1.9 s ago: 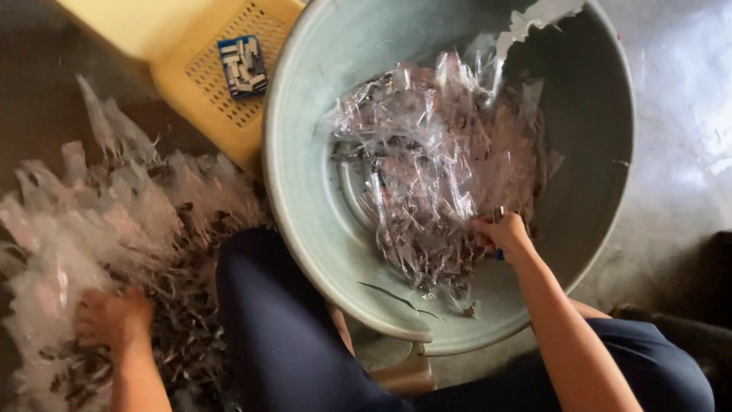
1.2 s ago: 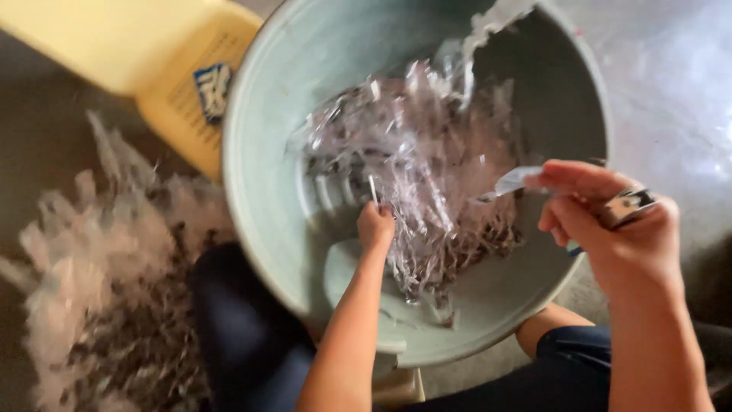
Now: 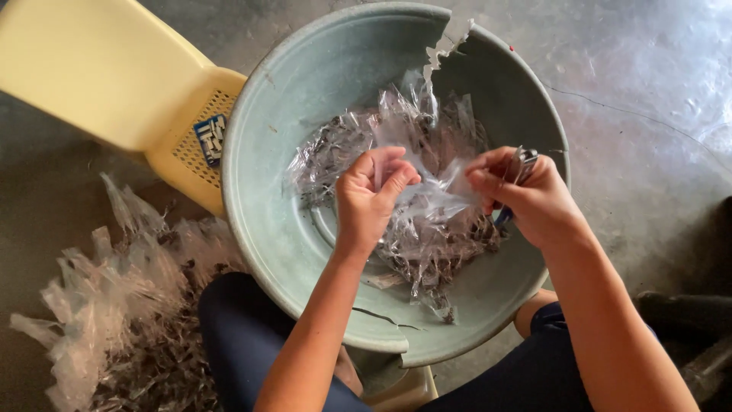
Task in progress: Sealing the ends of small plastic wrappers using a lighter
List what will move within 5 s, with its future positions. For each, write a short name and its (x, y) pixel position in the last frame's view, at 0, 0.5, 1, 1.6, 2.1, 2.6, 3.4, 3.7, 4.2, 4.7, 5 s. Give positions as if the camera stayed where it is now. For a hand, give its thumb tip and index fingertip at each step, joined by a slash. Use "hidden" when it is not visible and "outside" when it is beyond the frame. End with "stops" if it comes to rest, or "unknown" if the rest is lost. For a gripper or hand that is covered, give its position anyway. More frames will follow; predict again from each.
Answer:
small metal and blue stapler: (517, 176) (498, 185) (508, 181) (485, 197) (505, 175) (476, 187) (487, 221) (487, 224) (587, 168) (541, 175) (517, 187)
bunch of clear plastic packets: (440, 197) (443, 201) (454, 201) (431, 218) (446, 210) (431, 212) hidden hidden hidden hidden hidden
bunch of clear plastic packets: hidden hidden hidden hidden hidden hidden hidden hidden (502, 166) (478, 201) (451, 220)
left hand: (412, 170)/(402, 151) (449, 191)/(432, 178) (450, 201)/(455, 196) (367, 170)/(406, 134) (463, 218)/(470, 238) (431, 214)/(435, 233) unknown
right hand: (470, 178)/(475, 171) (456, 190)/(455, 177) (462, 185)/(462, 170) (438, 221)/(433, 180) (454, 188)/(463, 179) (466, 151)/(434, 169) (484, 232)/(498, 226) (479, 236)/(488, 233) (530, 167)/(533, 164) (497, 176)/(494, 174) (474, 196)/(475, 175)

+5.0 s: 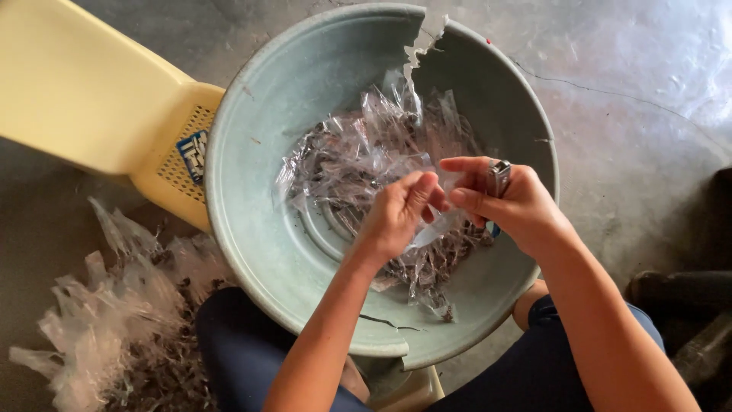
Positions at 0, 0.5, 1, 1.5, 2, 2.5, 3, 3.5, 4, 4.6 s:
small metal and blue stapler: (498, 185) (628, 154) (592, 151) (486, 183) (497, 179) (519, 164) (507, 175) (498, 172) (469, 182) (515, 154)
bunch of clear plastic packets: (435, 223) (507, 203) (499, 156) (434, 211) (443, 201) (450, 201) (440, 209) (450, 208) (424, 196) (420, 235)
left hand: (436, 176)/(447, 204) (416, 264)/(415, 262) (406, 188)/(403, 198) (435, 197)/(419, 184) (427, 187)/(429, 162) (426, 211)/(444, 191) (432, 190)/(447, 195) (483, 217)/(471, 188) (431, 190)/(437, 220) (367, 286)/(371, 292)
right hand: (456, 197)/(455, 176) (556, 154)/(562, 151) (528, 150)/(536, 146) (449, 191)/(447, 178) (456, 193)/(450, 167) (471, 170)/(474, 163) (453, 200)/(449, 163) (446, 191)/(456, 179) (453, 148)/(444, 142) (515, 111)/(498, 154)

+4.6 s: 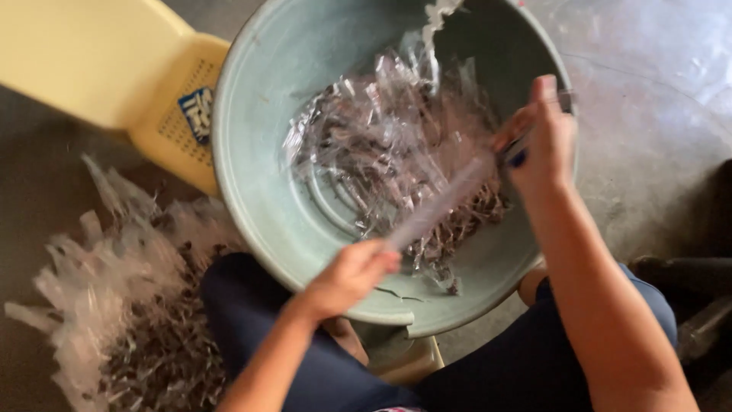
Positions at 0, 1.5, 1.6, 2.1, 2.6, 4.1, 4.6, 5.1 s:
small metal and blue stapler: (542, 126) (597, 147) (602, 146) (519, 154) (561, 147) (480, 160) (440, 195) (509, 151)
bunch of clear plastic packets: hidden (515, 136) (521, 136) (468, 183) (486, 188) (451, 154) (423, 202) (460, 179)
left hand: (379, 255)/(382, 261) (384, 148)/(388, 144) (389, 171)/(389, 169) (425, 162)/(433, 154) (461, 224)/(470, 230) (382, 130)/(400, 138) (408, 119)/(400, 105) (455, 155)/(464, 145)
right hand: (548, 79)/(524, 125) (530, 150)/(534, 140) (541, 141)/(543, 142) (478, 157)/(474, 134) (510, 151)/(514, 142) (446, 171)/(457, 171) (431, 207)/(434, 194) (465, 162)/(464, 134)

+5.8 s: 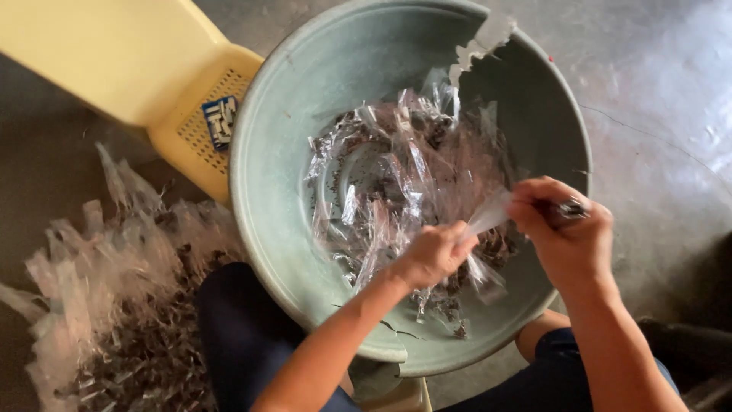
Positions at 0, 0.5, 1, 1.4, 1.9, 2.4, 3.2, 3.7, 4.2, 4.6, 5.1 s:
small metal and blue stapler: (566, 212) (561, 200) (533, 211) (517, 210) (521, 199) (559, 208) (635, 226) (640, 208) (549, 204) (570, 207) (547, 221)
bunch of clear plastic packets: (480, 227) (484, 207) (468, 242) (470, 221) (469, 260) (32, 296) hidden hidden hidden hidden hidden
bunch of clear plastic packets: hidden hidden hidden hidden hidden hidden (531, 226) (541, 201) (491, 225) (513, 209) (481, 235)
left hand: (471, 239)/(462, 249) (379, 183)/(376, 183) (473, 235)/(482, 217) (475, 223)/(473, 255) (463, 277)/(457, 294) (65, 329)/(49, 343) (406, 147)/(388, 134) (458, 155)/(450, 152) (498, 231)/(514, 201) (447, 196)/(451, 166) (471, 230)/(475, 217)
right hand: (511, 202)/(517, 199) (507, 197)/(510, 193) (483, 214)/(489, 207) (508, 176)/(507, 163) (516, 158)/(500, 205) (413, 250)/(390, 251) (569, 206)/(579, 197) (577, 190)/(577, 189) (507, 198)/(505, 192) (518, 205)/(525, 196) (507, 215)/(494, 190)

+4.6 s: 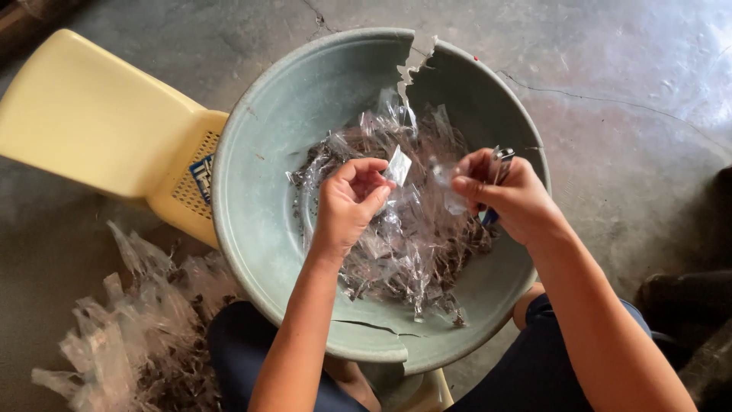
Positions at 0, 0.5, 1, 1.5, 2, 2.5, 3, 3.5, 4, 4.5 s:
small metal and blue stapler: (496, 175) (480, 192) (517, 172) (559, 179) (565, 181) (530, 173) (501, 179) (503, 169) (465, 187) (496, 175)
bunch of clear plastic packets: (451, 189) (429, 218) (454, 210) (470, 164) (475, 189) (463, 188) (451, 206) (447, 210) (428, 233) (118, 285)
left hand: (390, 190)/(386, 164) (416, 214)/(413, 201) (428, 253)/(447, 245) (356, 176)/(362, 153) (365, 156)/(370, 157) (407, 140)/(401, 130) (449, 207)/(454, 196) (452, 200)/(461, 231) (447, 228)/(444, 246) (160, 333)/(161, 333)
right hand: (452, 184)/(459, 175) (442, 194)/(433, 177) (473, 182)/(478, 178) (501, 183)/(508, 178) (504, 185)/(513, 185) (480, 179)/(487, 175) (457, 187)/(461, 180) (461, 168)/(469, 162) (457, 151)/(443, 187) (472, 158)/(474, 175)

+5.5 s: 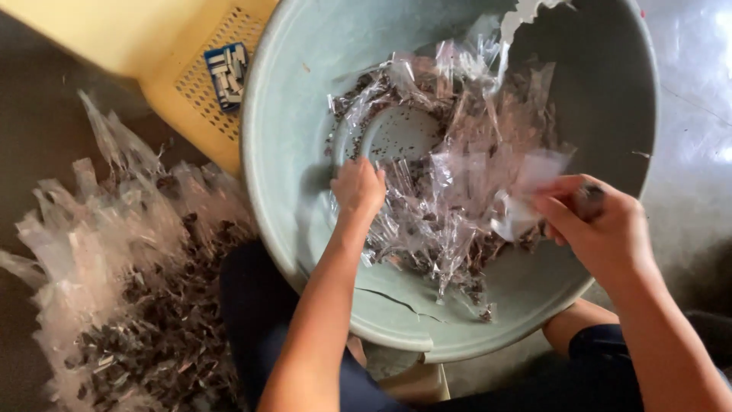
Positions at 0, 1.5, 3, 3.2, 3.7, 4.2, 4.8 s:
small metal and blue stapler: (588, 200) (706, 204) (675, 209) outside (668, 202) (631, 218) (578, 213)
bunch of clear plastic packets: (526, 192) (621, 201) (558, 225) (596, 227) (563, 196) (546, 230) (516, 206)
left hand: (383, 170)/(366, 170) (593, 214)/(593, 190) (545, 246)/(543, 244) (417, 196)/(420, 201) (410, 165)/(400, 155) (539, 237)/(564, 186) (528, 219)/(512, 248)
right hand: (540, 203)/(540, 194) (658, 171)/(652, 169) (598, 205)/(609, 188) (656, 214)/(683, 202) (597, 197)/(602, 195) (565, 216)/(566, 204) (572, 181)/(543, 169)

